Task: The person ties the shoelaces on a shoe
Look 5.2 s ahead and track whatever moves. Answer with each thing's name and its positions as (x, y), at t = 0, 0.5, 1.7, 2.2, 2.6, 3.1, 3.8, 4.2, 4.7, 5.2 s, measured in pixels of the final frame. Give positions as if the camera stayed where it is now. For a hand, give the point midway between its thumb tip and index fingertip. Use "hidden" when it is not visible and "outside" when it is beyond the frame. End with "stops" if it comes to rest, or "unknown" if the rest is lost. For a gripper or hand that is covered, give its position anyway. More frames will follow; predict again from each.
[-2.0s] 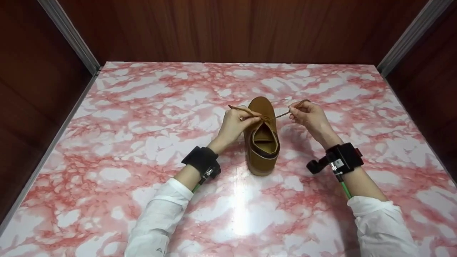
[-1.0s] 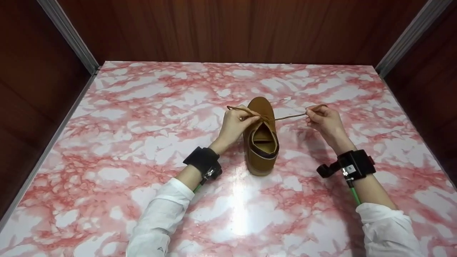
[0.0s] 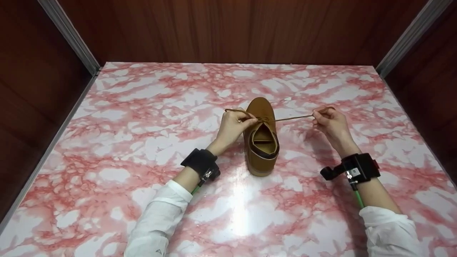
right hand: (320, 111) (325, 112) (333, 111) stops

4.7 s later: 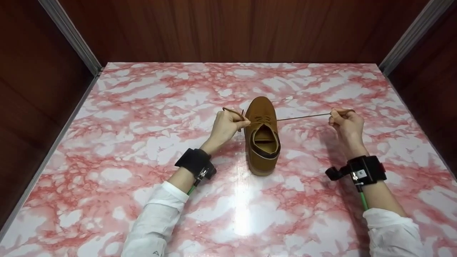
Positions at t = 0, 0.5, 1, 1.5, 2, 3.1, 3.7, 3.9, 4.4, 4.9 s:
left hand: (253, 120) (252, 121) (258, 112) (260, 114) (259, 115) stops
right hand: (338, 109) (338, 109) (337, 107) (336, 106) (334, 103) (312, 89) (291, 80) (282, 80) (254, 84) (240, 95)

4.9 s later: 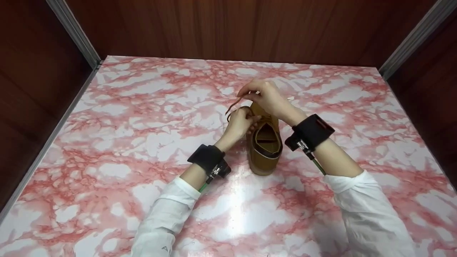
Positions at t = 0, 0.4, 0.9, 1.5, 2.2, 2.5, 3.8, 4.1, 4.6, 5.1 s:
brown shoelace: (266, 119) (247, 108) (263, 110) (261, 117) (246, 104) (246, 104) (252, 112) (252, 111) (259, 115) (261, 115)
left hand: (261, 116) (261, 115) (262, 115) (261, 113) (257, 109) (256, 108) (250, 99) (249, 98) (251, 109) (255, 114)
right hand: (245, 94) (244, 98) (258, 85) (272, 98) (259, 114) (260, 113) (262, 111) (264, 110) (268, 107) (269, 105)

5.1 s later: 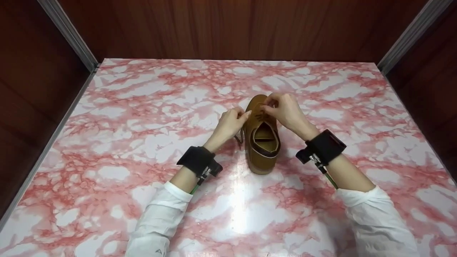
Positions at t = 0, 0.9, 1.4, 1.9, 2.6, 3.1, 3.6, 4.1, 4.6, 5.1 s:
brown shoelace: (258, 114) (259, 115) (260, 115) (264, 115) (264, 115) (266, 118) (267, 120) (266, 120) (271, 125) (269, 123)
left hand: (252, 113) (251, 108) (256, 105) (264, 112) (277, 125) (283, 142) (294, 154) (297, 163) (275, 113) (271, 113)

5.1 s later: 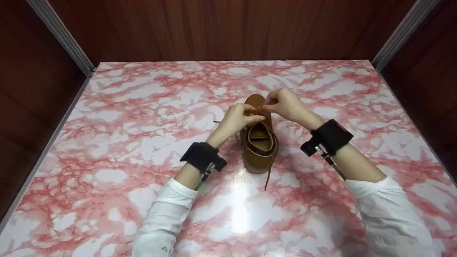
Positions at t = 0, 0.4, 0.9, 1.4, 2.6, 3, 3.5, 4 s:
right hand: (266, 106) (264, 106) (264, 106) (269, 101) (276, 121) (274, 126) (273, 127) (275, 122)

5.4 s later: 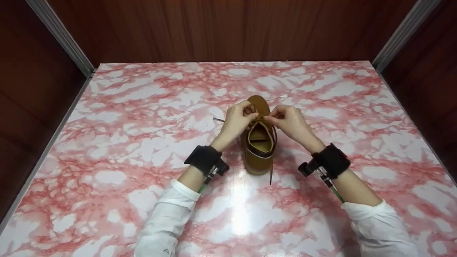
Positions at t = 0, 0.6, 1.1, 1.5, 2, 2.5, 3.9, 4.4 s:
right hand: (271, 116) (268, 117) (267, 116) (274, 106) (268, 106) (263, 113) (263, 108) (266, 106)

